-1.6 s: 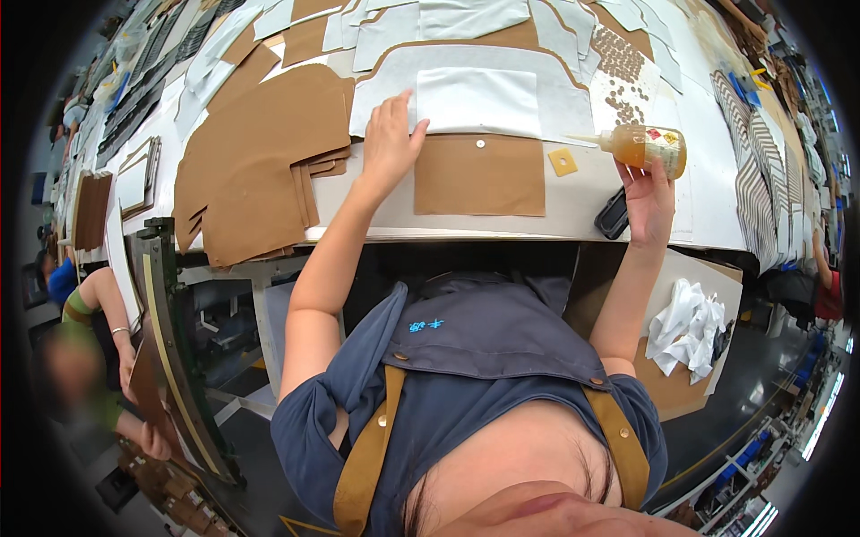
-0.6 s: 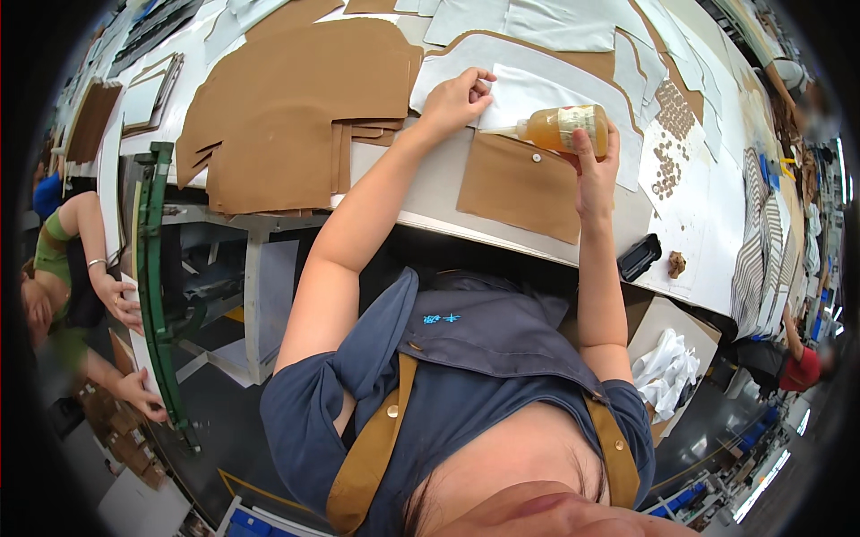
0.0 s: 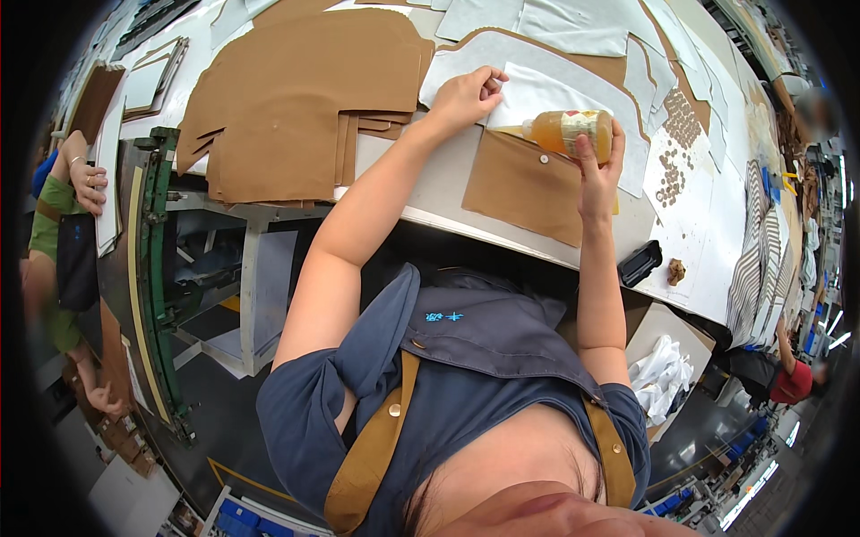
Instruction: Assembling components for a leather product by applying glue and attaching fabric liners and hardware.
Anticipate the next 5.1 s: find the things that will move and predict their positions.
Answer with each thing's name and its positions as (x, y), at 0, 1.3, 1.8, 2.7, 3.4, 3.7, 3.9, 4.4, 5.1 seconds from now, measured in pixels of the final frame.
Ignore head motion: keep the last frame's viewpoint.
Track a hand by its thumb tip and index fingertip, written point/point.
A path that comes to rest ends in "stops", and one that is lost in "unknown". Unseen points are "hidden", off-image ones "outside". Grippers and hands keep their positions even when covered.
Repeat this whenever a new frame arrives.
glue squeeze bottle: (570, 133) (551, 165) (639, 185) (657, 191) (647, 248) (641, 292) (625, 306) (604, 303) (547, 274)
left hand: (501, 97)/(503, 82) (499, 97)/(503, 83) (511, 101)/(522, 93) stops
right hand: (582, 135)/(602, 115) (563, 166)/(583, 137) (669, 201)/(650, 171) (671, 192)/(685, 178) (664, 249)/(673, 231) (654, 303)/(660, 283) (629, 313)/(649, 310) (600, 309)/(633, 313) (528, 285)/(586, 280)

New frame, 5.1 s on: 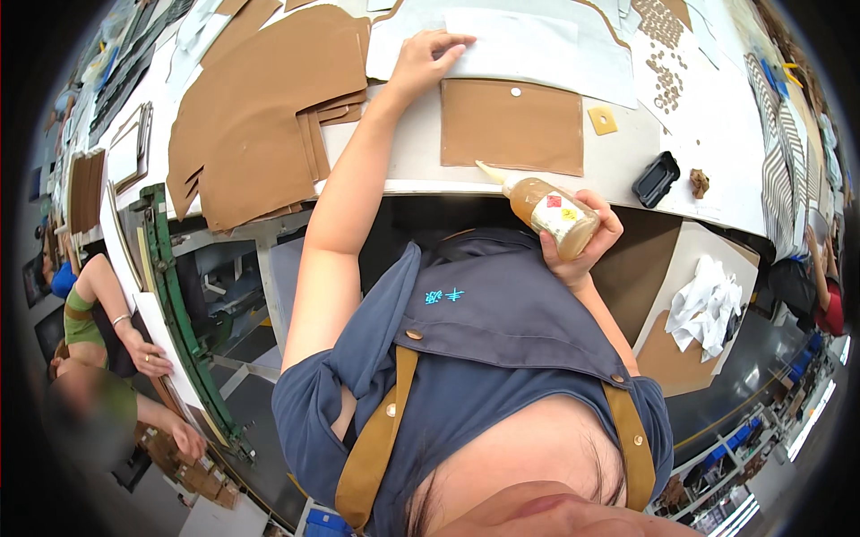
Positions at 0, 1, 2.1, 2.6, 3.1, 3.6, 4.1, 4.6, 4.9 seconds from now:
glue squeeze bottle: (548, 213) (733, 178) (718, 147) stops
left hand: (461, 48)/(473, 40) (456, 47)/(437, 6) (461, 33)/(467, 28) (460, 28)/(466, 34) (451, 24)/(458, 31) (447, 20)/(455, 25) (429, 131)/(444, 124) (426, 154)/(440, 151) (505, 213)/(514, 153)
right hand: (536, 230)/(597, 210) (736, 184)/(731, 162) (523, 37)/(532, 12) (475, 11)/(478, 16) (532, 9)/(540, 17) (587, 38)/(591, 42) (588, 158)/(585, 150) (585, 180)/(578, 167) (525, 204)/(533, 156)

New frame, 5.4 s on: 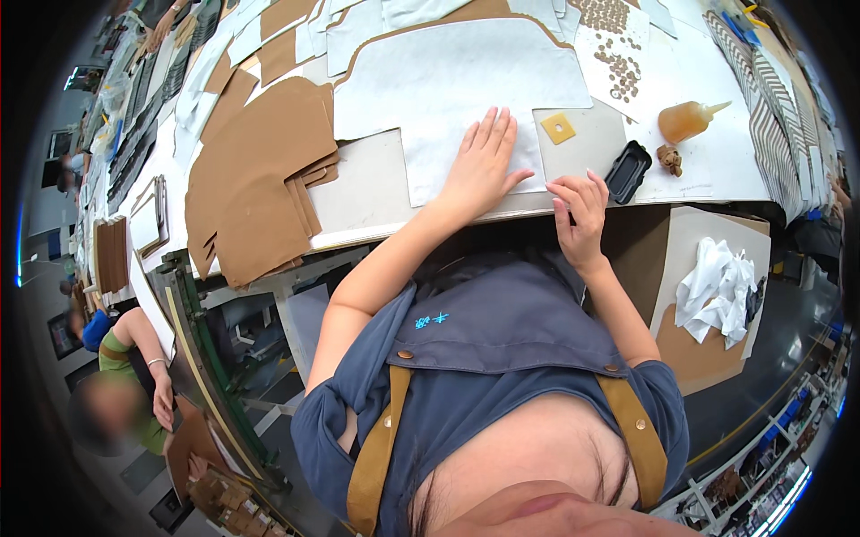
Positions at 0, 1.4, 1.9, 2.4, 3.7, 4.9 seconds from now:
brown leather panel with white liner: (465, 105) (465, 105) (465, 105) (465, 105) (463, 108) (433, 136)
black plastic case: (628, 172) (639, 160) (720, 211) (724, 251) (717, 260) (717, 260)
left hand: (529, 169)/(515, 119) (477, 150)/(443, 109) (475, 166)/(446, 122) (570, 419)/(581, 461) (504, 195)/(498, 145) (513, 243)/(531, 247)
right hand: (556, 198)/(553, 187) (609, 178)/(623, 163) (696, 224)/(725, 231) (712, 225)/(742, 230) (534, 146)/(533, 126) (499, 165)/(488, 151)

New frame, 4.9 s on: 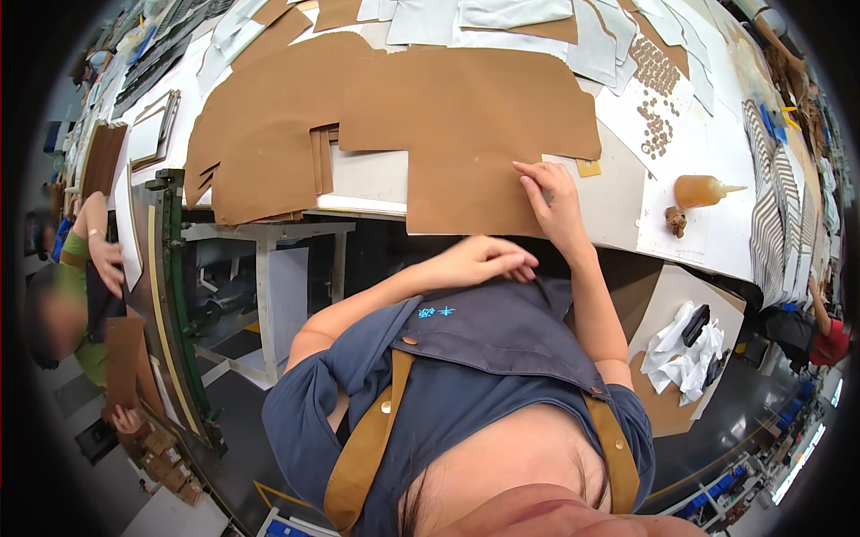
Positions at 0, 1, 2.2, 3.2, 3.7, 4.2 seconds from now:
left hand: (522, 257)/(535, 266) (466, 188)/(475, 163) (482, 187)/(480, 163) (464, 181)/(478, 161) (468, 192)/(481, 165) (464, 186)/(477, 162)
right hand: (527, 181)/(521, 165) (501, 182)/(489, 163) (506, 169)/(485, 157) stops

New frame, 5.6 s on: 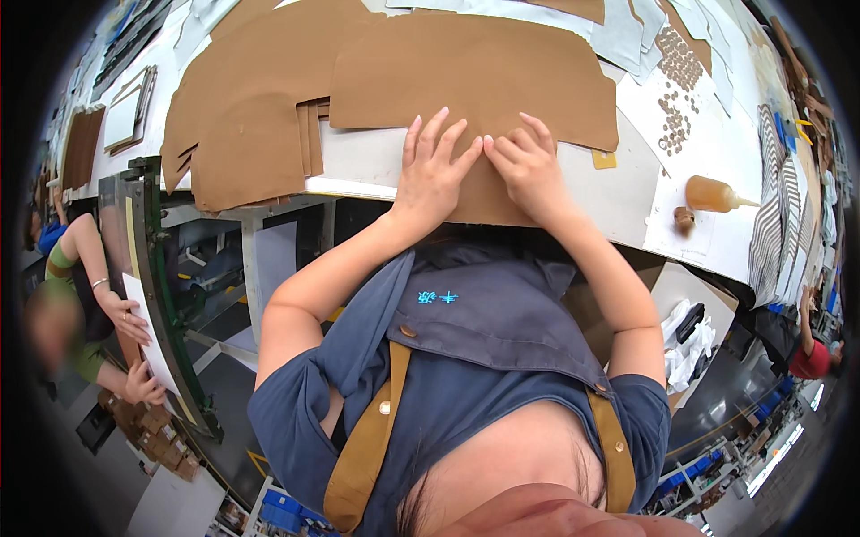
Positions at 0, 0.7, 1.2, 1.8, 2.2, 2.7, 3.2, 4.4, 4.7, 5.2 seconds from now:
brown leather panel with white liner: (477, 110) (477, 110) (477, 110) (477, 110) (483, 111) (347, 55) (271, 69) stops
brown leather panel with white liner: hidden hidden hidden hidden outside outside outside outside (535, 108) (527, 106)
left hand: (452, 165)/(482, 141) (450, 165)/(476, 142) (456, 163)/(480, 139) (429, 175)/(403, 125) (390, 115)/(403, 123) (262, 32)/(275, 75) (304, 49)/(281, 29) (538, 31)/(546, 30) (458, 173)/(456, 176) (494, 171)/(494, 147)
right hand: (506, 158)/(487, 141) (512, 164)/(494, 145) (510, 161)/(499, 143) (500, 150)/(484, 137) (595, 164)/(588, 148) (586, 170)/(580, 157) (577, 163)/(574, 149) (588, 168)/(606, 148) (608, 175)/(627, 156) (539, 149)/(541, 140)

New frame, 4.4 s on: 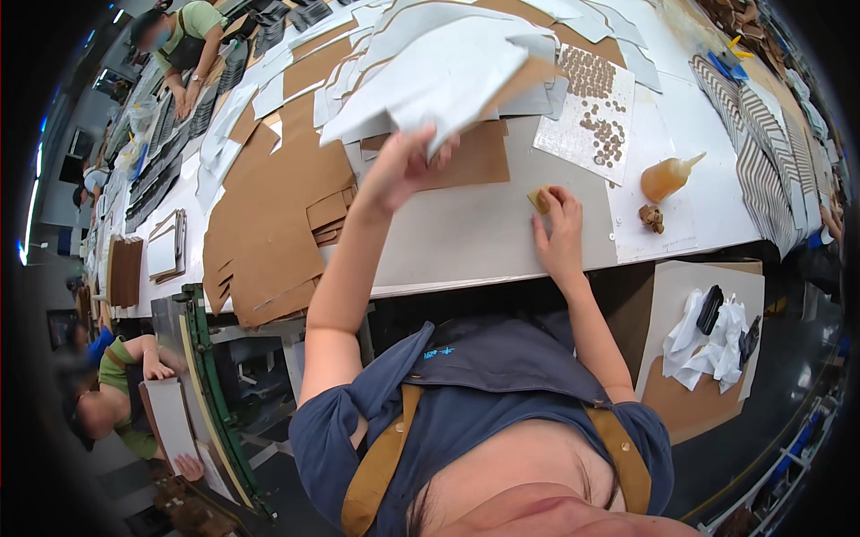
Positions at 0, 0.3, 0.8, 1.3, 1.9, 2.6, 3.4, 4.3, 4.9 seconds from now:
brown leather panel with white liner: (437, 78) (458, 189) stops
yellow square template with hole: (540, 200) (545, 197) (543, 199) (543, 199) (547, 193) (474, 216) (467, 209) (498, 202) (518, 197)
left hand: (431, 130)/(442, 124) (429, 262)/(431, 264) (456, 250)/(448, 232) (423, 160)/(414, 160) (459, 225)/(465, 212) (449, 230)/(452, 211) (454, 232)/(463, 220) (456, 231)/(463, 222) (455, 227)/(471, 206)
right hand: (540, 217)/(546, 191) (554, 214)/(562, 189) (486, 219)/(485, 211) (487, 242)/(484, 220) (544, 204)/(563, 188) (482, 229)/(488, 205) (474, 212)/(475, 209) (479, 206)/(481, 203) (528, 205)/(527, 188)

